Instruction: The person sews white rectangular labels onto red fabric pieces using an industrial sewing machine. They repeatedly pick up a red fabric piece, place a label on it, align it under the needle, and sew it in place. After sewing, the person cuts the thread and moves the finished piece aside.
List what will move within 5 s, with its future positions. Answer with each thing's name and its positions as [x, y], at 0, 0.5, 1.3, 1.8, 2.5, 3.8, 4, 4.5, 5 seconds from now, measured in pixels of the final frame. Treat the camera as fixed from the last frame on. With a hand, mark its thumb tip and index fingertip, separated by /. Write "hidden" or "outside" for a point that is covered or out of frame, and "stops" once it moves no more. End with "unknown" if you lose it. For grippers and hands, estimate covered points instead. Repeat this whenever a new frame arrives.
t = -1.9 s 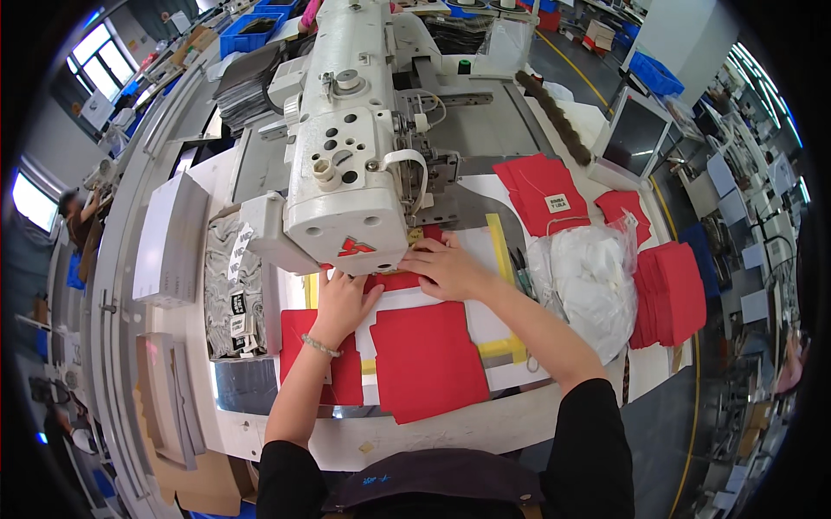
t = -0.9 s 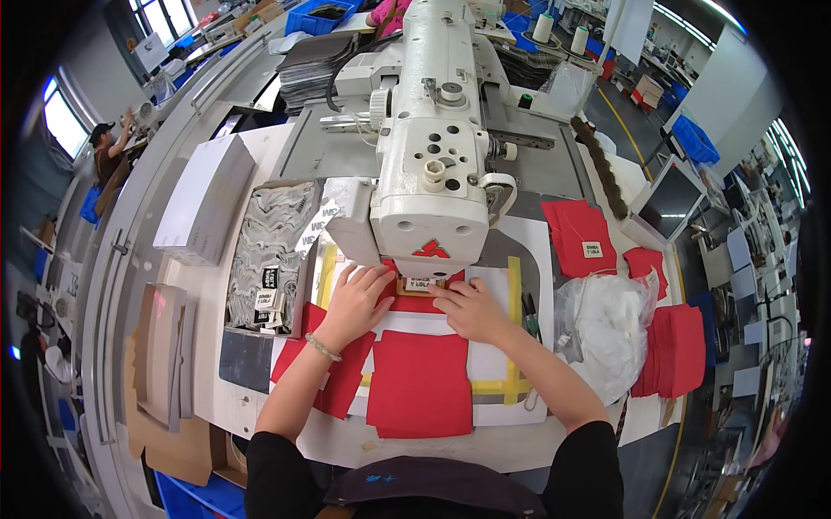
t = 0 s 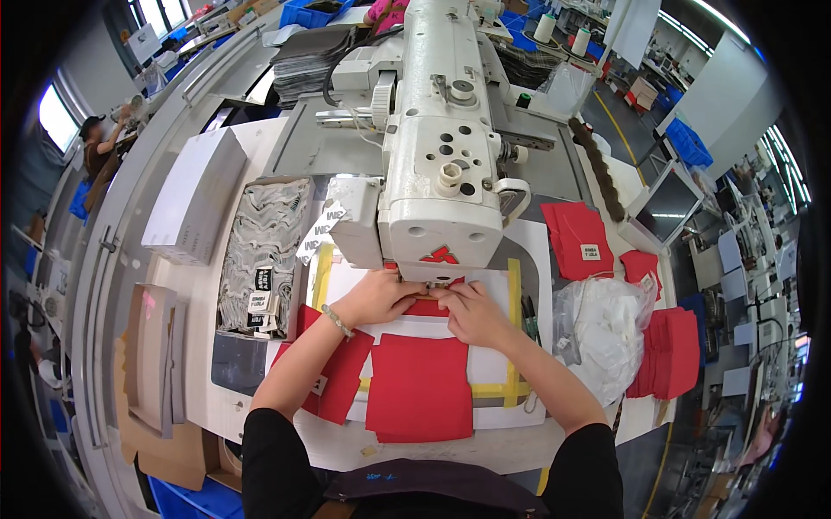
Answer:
green and black thread snips: [528, 320] [528, 320] [531, 317] [533, 314] [466, 292] [472, 302] [490, 303] [520, 312] [544, 325]
right hand: [453, 317]/[441, 305] [456, 316]/[448, 305] [491, 300]/[497, 288] [536, 326]/[542, 323] [457, 298]/[461, 287] [462, 306]/[468, 299] [482, 307]/[488, 301] [513, 315]/[521, 307] [469, 319]/[464, 308]

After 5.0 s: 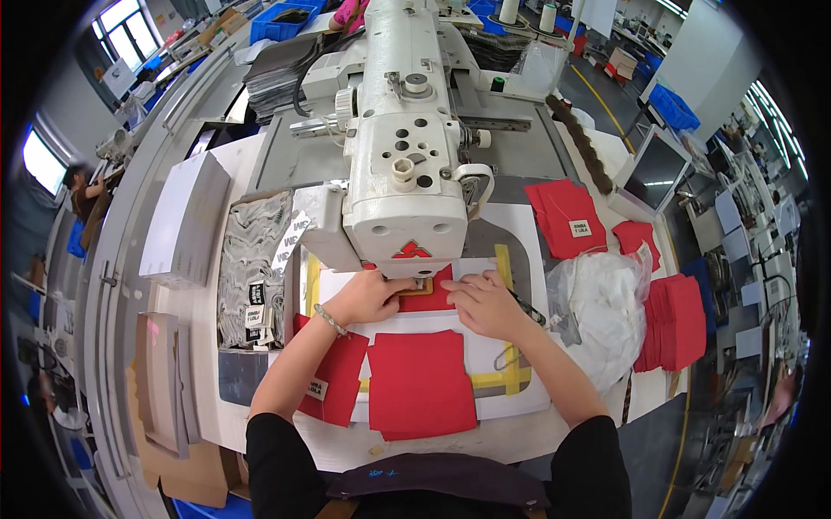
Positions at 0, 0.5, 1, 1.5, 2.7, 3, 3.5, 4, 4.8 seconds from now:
red fabric piece with label: [421, 293] [410, 297] [410, 297] [411, 298] [406, 282] [423, 285] [423, 285] [427, 291] [423, 318]
left hand: [395, 299]/[411, 289] [393, 300]/[401, 289] [394, 300]/[407, 288] [395, 302]/[407, 289] [371, 294]/[368, 273] [354, 327]/[349, 312] [379, 317]/[372, 311] [399, 313]/[400, 309] [390, 365]/[401, 352]
right hand: [462, 309]/[454, 300] [441, 312]/[428, 299] [437, 313]/[427, 300] [436, 316]/[428, 303] [453, 297]/[449, 288] [465, 302]/[467, 298] [473, 301]/[474, 297] [476, 306]/[472, 304] [480, 348]/[478, 341]

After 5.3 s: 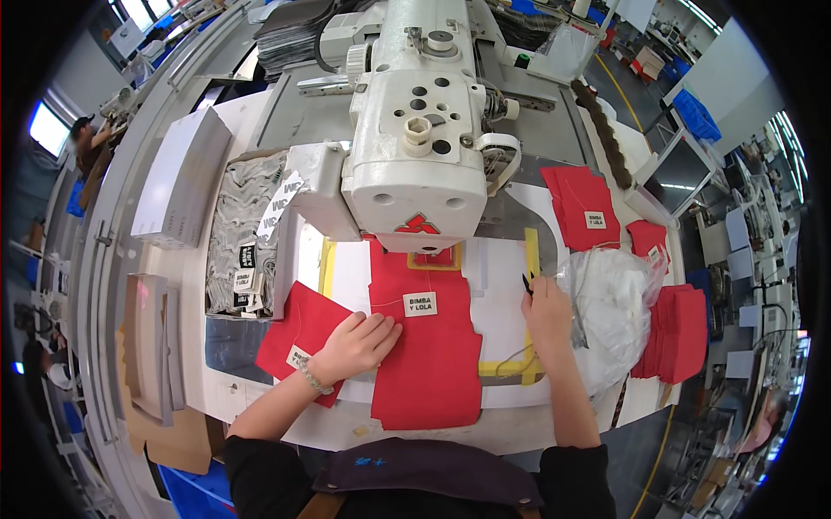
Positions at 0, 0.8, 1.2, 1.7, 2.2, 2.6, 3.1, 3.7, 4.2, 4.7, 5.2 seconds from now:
red fabric piece with label: [419, 296] [403, 295] [358, 320] [355, 318] [324, 319] [326, 335] [328, 349] [328, 342] [324, 348] stops
green and black thread snips: [528, 287] [519, 321] [440, 295] [408, 288] [520, 278] [556, 303] [557, 309] [559, 317] stops
small white backing strip: hidden hidden hidden hidden hidden hidden hidden hidden [423, 336] [439, 276] hidden
left hand: [379, 345]/[396, 326] [381, 347]/[394, 331] [364, 379]/[376, 366] [363, 377]/[370, 365] [292, 362]/[298, 351] [295, 382]/[297, 374] [317, 402]/[301, 384] [343, 397]/[345, 364] [401, 370]/[393, 322] [423, 301]/[430, 291] [423, 318]/[437, 282]
right hand: [526, 298]/[533, 282] [518, 290]/[508, 278] [455, 301]/[444, 278] [434, 292]/[423, 280] [524, 280]/[525, 271] [556, 303]/[563, 288] [535, 304]/[543, 287] [498, 318]/[503, 304] [435, 343]/[442, 338] [456, 282]/[451, 278] [447, 304]/[454, 274]

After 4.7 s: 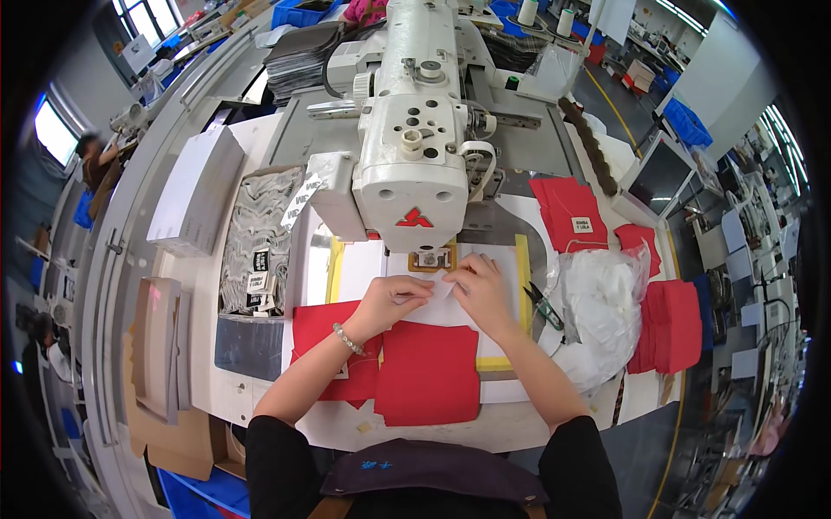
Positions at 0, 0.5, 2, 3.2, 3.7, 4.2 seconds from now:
plain red fabric piece: [428, 374] [428, 374] [428, 374] [430, 379] [433, 359] [499, 311]
left hand: [423, 303]/[429, 293] [423, 321]/[436, 286] [441, 316]/[424, 261] [430, 341]/[429, 337] [424, 317]/[420, 308] [453, 343]/[470, 319]
right hand: [453, 286]/[449, 281] [445, 307]/[452, 279] [445, 298]/[449, 272] [489, 366]/[487, 359] [467, 366]/[459, 339] [501, 338]/[529, 297]

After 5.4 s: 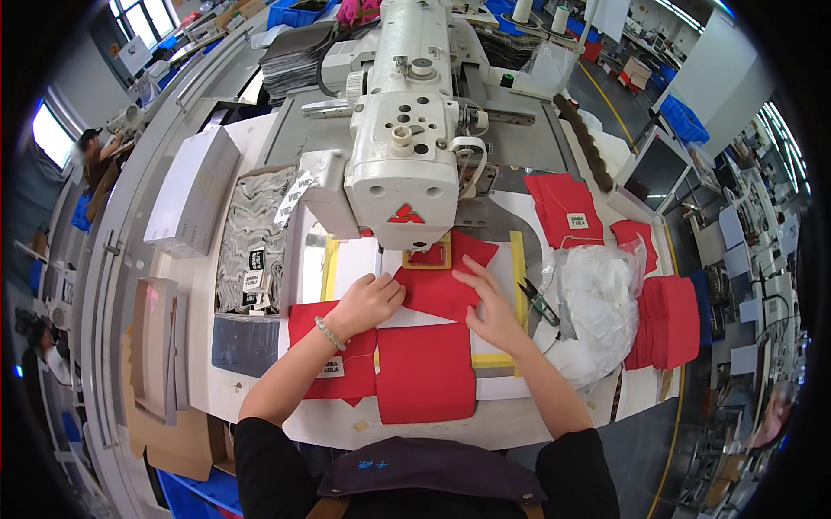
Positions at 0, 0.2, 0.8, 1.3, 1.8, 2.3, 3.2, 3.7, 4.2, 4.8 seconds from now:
plain red fabric piece: [444, 278] [456, 276] [456, 268] [430, 263] stops
left hand: [390, 299]/[397, 290] [404, 303]/[411, 295] [406, 295]/[413, 285] [398, 289]/[396, 274] [390, 296]/[383, 279] [389, 298]/[383, 286] [388, 295]/[385, 279] [389, 296]/[385, 281] stops
right hand: [468, 308]/[455, 275] [492, 316]/[458, 293] [481, 307]/[467, 276] [473, 282]/[463, 265] [472, 285]/[465, 280] [477, 285]/[468, 278] [482, 294]/[470, 285] [476, 301]/[463, 288] [480, 298]/[467, 292] [467, 281]/[464, 268]

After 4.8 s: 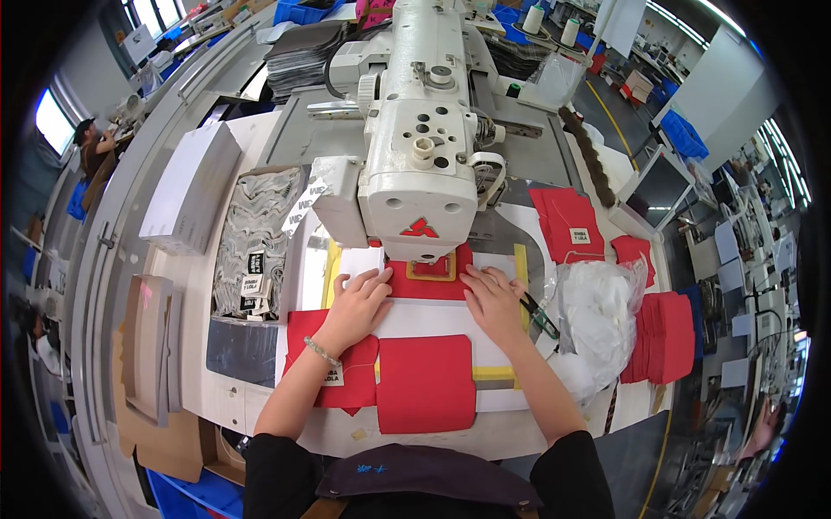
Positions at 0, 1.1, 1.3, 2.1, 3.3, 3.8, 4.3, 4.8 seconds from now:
white rectangular brand label: hidden [256, 262] [256, 262] [256, 262] [250, 244] [411, 320] [422, 282] [428, 270]
left hand: [387, 304]/[385, 294] [384, 305]/[390, 283] [383, 305]/[389, 281] [332, 284]/[334, 261] [248, 248]/[243, 241] [399, 320]/[395, 315] [406, 309]/[416, 293] [410, 310]/[422, 282]
right hand: [468, 292]/[466, 279] [469, 295]/[467, 280] [467, 301]/[468, 280] [488, 349]/[489, 322] [472, 334]/[470, 316] [427, 331]/[424, 319] [434, 296]/[432, 288] [439, 280]/[437, 273]

